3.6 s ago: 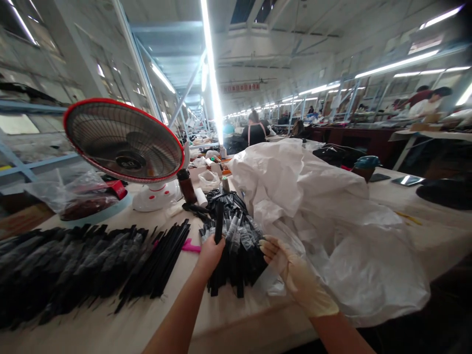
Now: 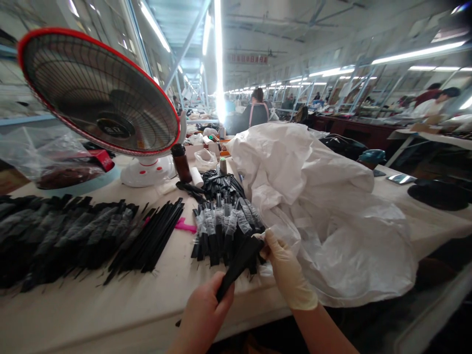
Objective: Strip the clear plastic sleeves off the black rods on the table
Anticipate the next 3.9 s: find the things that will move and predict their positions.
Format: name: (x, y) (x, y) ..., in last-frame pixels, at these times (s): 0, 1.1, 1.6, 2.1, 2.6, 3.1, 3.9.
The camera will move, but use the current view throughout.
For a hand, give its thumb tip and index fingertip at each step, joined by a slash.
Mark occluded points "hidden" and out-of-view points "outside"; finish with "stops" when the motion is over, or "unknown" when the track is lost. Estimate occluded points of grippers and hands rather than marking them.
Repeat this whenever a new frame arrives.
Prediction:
bunch of black rods: (232, 272) (229, 266) (208, 269) (223, 256) (214, 225) (221, 289) (233, 274)
black rod: hidden (240, 264) (231, 262) (246, 256) hidden hidden hidden
clear plastic sleeve: (267, 239) (254, 252) (243, 249) (248, 254) hidden hidden hidden
clear plastic sleeve: hidden hidden hidden hidden hidden (296, 254) (279, 249)
left hand: (230, 286)/(229, 296) (228, 281)/(229, 288) (223, 270)/(221, 276) (232, 270)/(225, 280) (224, 217)/(225, 215) (241, 262)/(235, 271) (237, 285)/(234, 296)
right hand: (266, 231)/(259, 241) (238, 261)/(236, 287) (231, 267)/(228, 286) (264, 234)/(239, 238) (313, 228)/(314, 231) (305, 239)/(296, 239) (281, 237)/(282, 253)

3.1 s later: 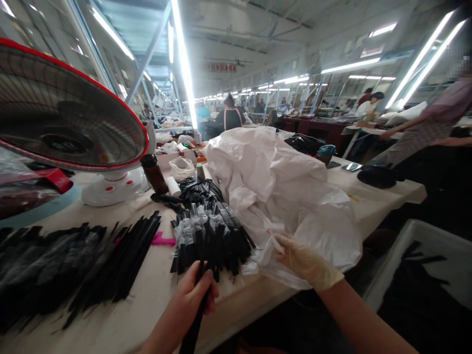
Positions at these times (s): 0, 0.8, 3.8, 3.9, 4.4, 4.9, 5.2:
bunch of black rods: (198, 300) (211, 282) (198, 265) (184, 268) (196, 238) (206, 238) (216, 238)
black rod: hidden (228, 277) (220, 256) (201, 239) hidden hidden hidden
clear plastic sleeve: (270, 250) (252, 249) (220, 256) (202, 236) hidden hidden hidden
clear plastic sleeve: hidden hidden hidden hidden hidden (285, 209) (240, 260)
left hand: (217, 268)/(213, 279) (214, 292)/(214, 304) (210, 264)/(208, 276) (201, 244)/(202, 245) (209, 228)/(209, 222) unknown
right hand: (275, 235)/(269, 236) (252, 237)/(256, 252) (241, 251)/(227, 248) (262, 231)/(248, 232) (285, 223)/(283, 221) (283, 211)/(283, 217) (236, 278)/(241, 282)

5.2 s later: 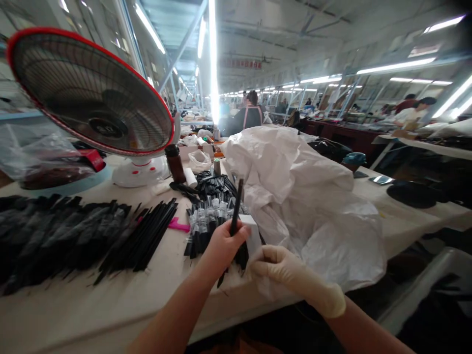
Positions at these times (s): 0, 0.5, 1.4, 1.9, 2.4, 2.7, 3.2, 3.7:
bunch of black rods: (234, 226) (227, 216) (251, 260) (241, 253) (245, 253) (209, 219) hidden hidden
clear plastic sleeve: (255, 251) (242, 277) (258, 249) (247, 246) (247, 251) (210, 216) hidden hidden
left hand: (251, 227)/(248, 234) (235, 220)/(235, 229) (249, 267)/(250, 279) (231, 263)/(226, 281) (234, 263)/(231, 279) (215, 224)/(215, 233) (207, 213)/(205, 211) (244, 252)/(248, 245)
right hand: (250, 266)/(254, 271) (237, 309)/(240, 313) (260, 241)/(254, 244) (266, 228)/(245, 231) unknown

